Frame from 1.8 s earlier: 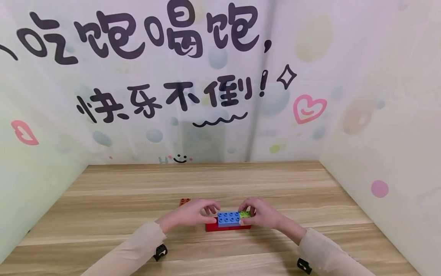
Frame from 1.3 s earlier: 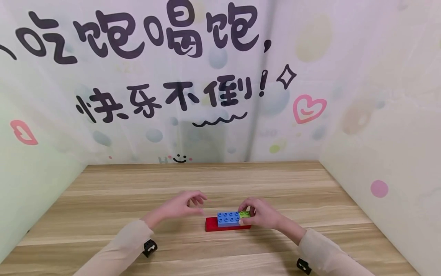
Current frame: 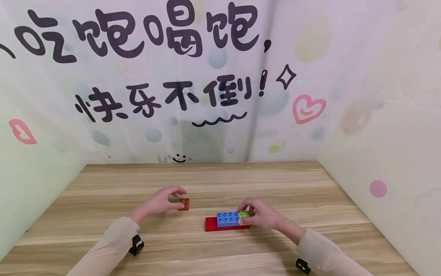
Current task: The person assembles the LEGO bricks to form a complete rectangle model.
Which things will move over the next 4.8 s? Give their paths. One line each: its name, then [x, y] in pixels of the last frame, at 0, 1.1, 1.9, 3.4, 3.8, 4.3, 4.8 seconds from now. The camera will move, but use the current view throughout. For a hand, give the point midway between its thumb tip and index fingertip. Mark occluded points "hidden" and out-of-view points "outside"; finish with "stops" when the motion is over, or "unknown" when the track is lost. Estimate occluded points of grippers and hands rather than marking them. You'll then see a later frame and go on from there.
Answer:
small brown square brick: [184, 204] [184, 204] [185, 205] [196, 209] [199, 211] [204, 215] [207, 217]
left hand: [185, 199] [185, 203] [187, 204] [197, 210] [201, 212] [205, 215] [209, 218]

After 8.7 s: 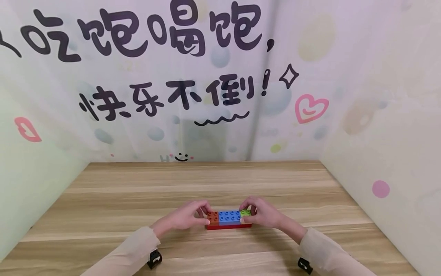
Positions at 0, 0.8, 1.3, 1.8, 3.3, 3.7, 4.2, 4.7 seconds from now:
small brown square brick: [214, 218] [214, 218] [214, 218] [214, 219] [213, 219] [214, 215] [213, 210] [212, 206]
red, blue and green brick assembly: [229, 220] [229, 220] [229, 220] [229, 220] [230, 220] [229, 217] [229, 213] [228, 210]
left hand: [210, 218] [211, 218] [212, 218] [214, 216] [213, 218] [213, 213] stops

